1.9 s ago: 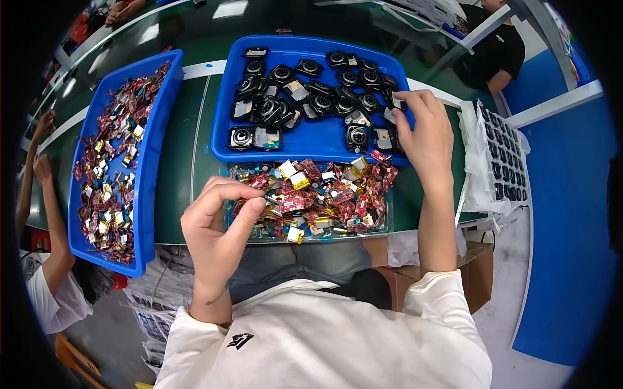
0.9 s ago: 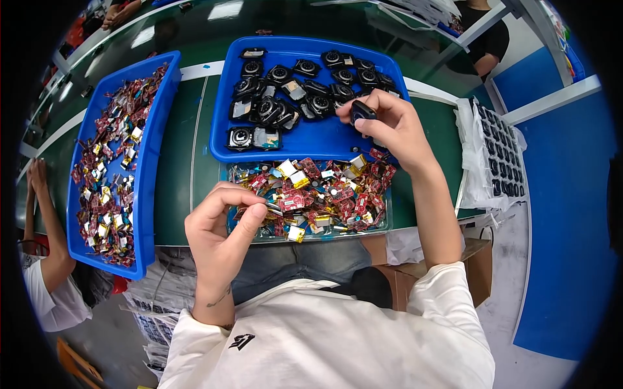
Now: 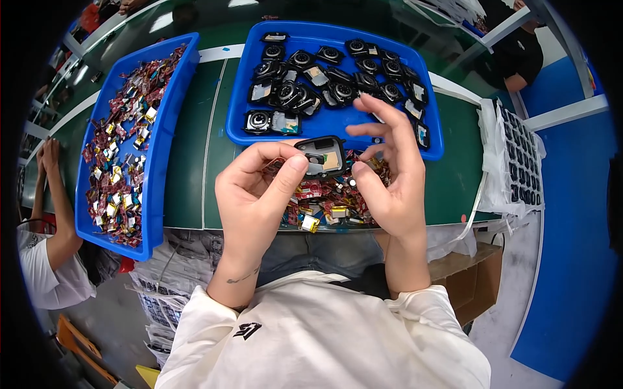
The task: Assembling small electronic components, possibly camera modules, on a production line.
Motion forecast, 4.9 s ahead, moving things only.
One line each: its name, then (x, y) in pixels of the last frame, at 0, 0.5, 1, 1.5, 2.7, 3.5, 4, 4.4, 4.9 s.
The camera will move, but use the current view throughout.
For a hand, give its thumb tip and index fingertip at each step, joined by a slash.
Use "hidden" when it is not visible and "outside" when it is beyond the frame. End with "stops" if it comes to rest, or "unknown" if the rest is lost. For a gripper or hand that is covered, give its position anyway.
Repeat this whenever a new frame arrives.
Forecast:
black camera housing: (319, 156) (317, 152) (318, 151) (316, 152) (332, 156) (327, 160) (356, 8) (346, 12) (346, 12)
red circuit board with battery: (300, 183) (280, 174) (281, 169) (279, 172) (319, 162) (318, 164) (348, 7) (343, 13) (343, 13)
left hand: (300, 160)/(299, 154) (307, 158)/(305, 153) (309, 154)/(306, 151) (307, 156)/(305, 151) (315, 178)/(306, 171) (317, 172)/(288, 171) (231, 159)/(236, 180) (249, 164)/(244, 154) (271, 162)/(267, 156)
right hand: (364, 156)/(359, 115) (325, 167)/(322, 135) (326, 165)/(324, 136) (325, 165)/(321, 138) (341, 158)/(345, 140) (332, 171)/(327, 147) (364, 16)/(365, 16) (384, 6)/(388, 27) (351, 167)/(352, 148)

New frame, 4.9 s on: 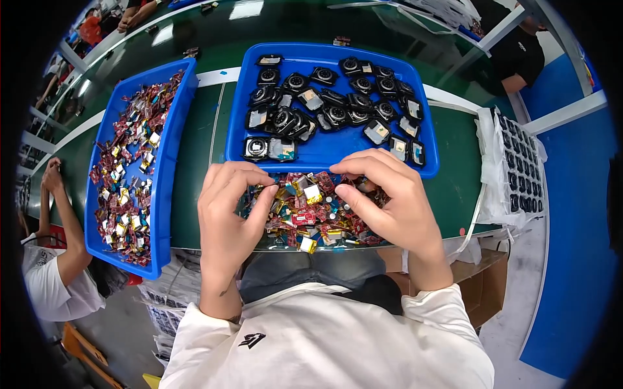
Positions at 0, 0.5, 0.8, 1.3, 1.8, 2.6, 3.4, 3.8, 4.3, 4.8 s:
black camera housing: (324, 121) (324, 121) (324, 121) (324, 121) (324, 121) (324, 121) (324, 121) (324, 121) (312, 111) (329, 191)
red circuit board with battery: hidden (305, 177) (315, 180) (301, 201) (296, 196) (297, 211) (285, 219) (240, 203) (240, 208) (273, 217)
left hand: (269, 186)/(265, 181) (277, 186)/(265, 168) (282, 185)/(266, 153) (270, 191)/(274, 180) (288, 193)/(281, 197) (308, 216)/(303, 204) (308, 223)/(305, 220) (262, 199)/(263, 195) (259, 205)/(258, 204) (301, 215)/(297, 208)
right hand: (344, 191)/(345, 172) (310, 187)/(308, 168) (324, 183)/(327, 168) (325, 201)/(322, 192) (316, 204)/(310, 192) (328, 204)/(322, 186) (340, 202)/(341, 207) (324, 175)/(323, 169) (319, 106)/(323, 103) (335, 193)/(336, 166)

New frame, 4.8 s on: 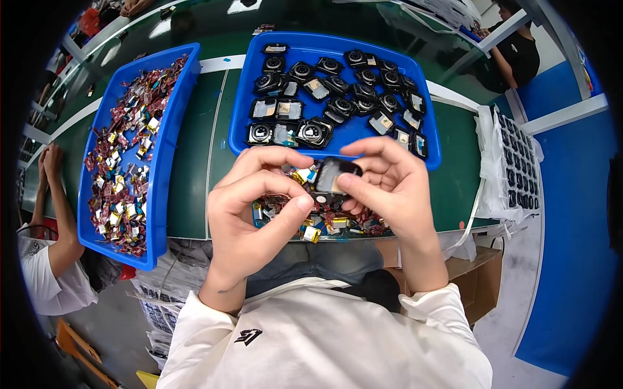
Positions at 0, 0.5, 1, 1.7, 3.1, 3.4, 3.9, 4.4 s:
black camera housing: (336, 179) (318, 189) (323, 185) (339, 185) (381, 43) (362, 34) stops
red circuit board with battery: (282, 202) (287, 198) (289, 199) (326, 198) (375, 43) (360, 35) stops
red circuit board with battery: hidden hidden hidden hidden hidden hidden (298, 192) (304, 205)
left hand: (310, 202)/(306, 194) (299, 192)/(299, 187) (305, 192)/(305, 187) (309, 210)/(307, 199) (233, 172)/(228, 163) (264, 168)/(260, 160) (294, 201)/(290, 186) (292, 207)/(288, 194)
right hand: (343, 181)/(343, 154) (315, 200)/(311, 175) (321, 194)/(316, 176) (333, 185)/(341, 170) (383, 41)/(388, 44) (374, 75)/(371, 68) (319, 192)/(302, 179) (317, 203)/(309, 180)

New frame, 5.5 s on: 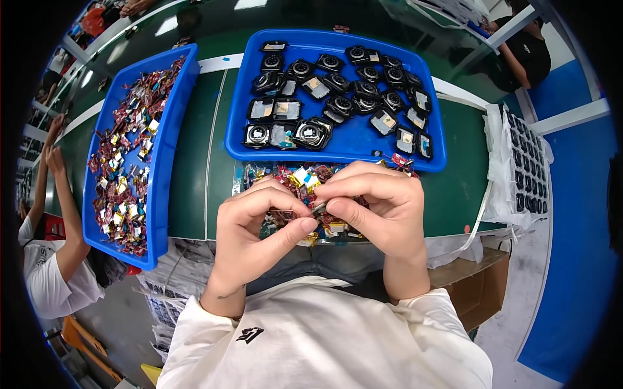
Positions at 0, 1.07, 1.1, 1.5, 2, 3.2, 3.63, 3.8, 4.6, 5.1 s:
black camera housing: (311, 133) (311, 133) (311, 133) (311, 133) (340, 130) (312, 174) (323, 172) (332, 176) (331, 181) (308, 150)
red circuit board with battery: (310, 210) (272, 210) (271, 210) (243, 206) (240, 212) (271, 190) (291, 196) (305, 185) (320, 189) (290, 153)
left hand: (314, 225)/(307, 216) (292, 216)/(290, 210) (290, 215)/(288, 209) (274, 204)/(272, 198) (285, 204)/(283, 200) (301, 175)/(297, 173) (316, 187)/(312, 175) (306, 186)/(300, 176) (313, 191)/(310, 184) (296, 177)/(281, 179)
right hand: (323, 207)/(323, 190) (326, 197)/(327, 184) (326, 196)/(326, 183) (352, 142)/(338, 124) (350, 128)/(340, 109) (320, 181)/(318, 156) (337, 173)/(343, 162) (341, 170)/(352, 154) (336, 183)/(342, 170) (331, 148)/(327, 131)

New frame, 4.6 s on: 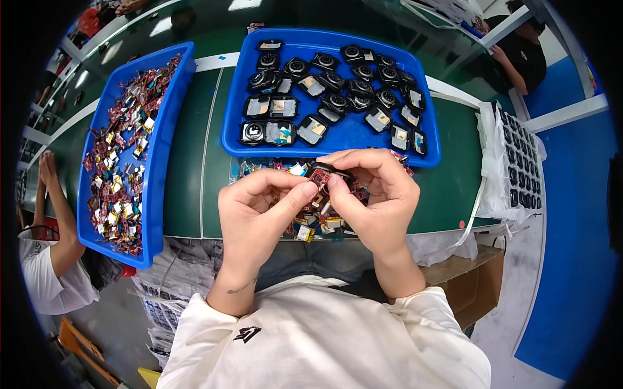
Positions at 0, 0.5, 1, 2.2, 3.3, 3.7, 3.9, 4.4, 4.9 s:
black camera housing: (329, 175) (317, 151) (393, 44) (277, 23) stops
red circuit board with battery: (320, 180) (301, 150) (383, 40) (308, 29) stops
red circuit board with battery: hidden hidden hidden (308, 189) (300, 188) (287, 210) (300, 211) (250, 202) (244, 201)
left hand: (309, 187)/(306, 180) (293, 173)/(277, 175) (233, 174)/(234, 184) (309, 205)/(309, 175) (300, 198)/(295, 187) (308, 218)/(308, 205) (307, 217)/(304, 208) (277, 204)/(277, 204) (279, 200)/(276, 196)
right hand: (332, 178)/(338, 166) (328, 144)/(323, 128) (391, 38)/(396, 41) (331, 198)/(327, 182) (327, 199)/(329, 185) (323, 203)/(327, 197) (325, 220)/(330, 217) (343, 193)/(349, 190) (321, 127)/(320, 111)

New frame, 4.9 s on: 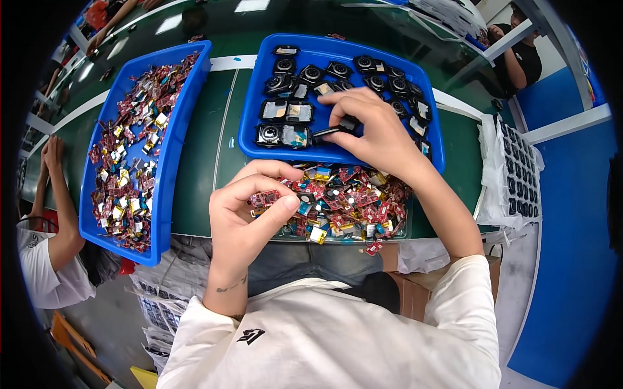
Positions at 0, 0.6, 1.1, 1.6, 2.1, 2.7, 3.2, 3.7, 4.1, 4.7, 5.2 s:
black camera housing: (327, 134) (335, 179) (344, 178) (359, 181) (355, 181) (415, 58) (400, 52) stops
red circuit board with battery: (265, 199) (309, 185) (321, 190) (349, 188) (344, 187) (408, 57) (398, 53) stops
red circuit board with battery: hidden hidden hidden hidden hidden hidden hidden (301, 171) (304, 165) (326, 184) (327, 185)
left hand: (297, 200)/(294, 196) (325, 186)/(323, 180) (330, 184)/(325, 180) (326, 202)/(322, 190) (327, 190)/(307, 187) (241, 175)/(241, 174) (265, 182)/(262, 177) (266, 162)/(261, 165) (273, 167)/(270, 161) (317, 186)/(313, 173) (311, 186)/(304, 189)
right hand: (334, 133)/(335, 118) (336, 195)/(328, 163) (344, 183)/(336, 161) (350, 178)/(349, 163) (342, 194)/(349, 177) (411, 54)/(413, 58) (409, 87)/(408, 82) (328, 192)/(334, 176) (329, 186)/(335, 169) (333, 191)/(336, 173) (342, 191)/(346, 184)

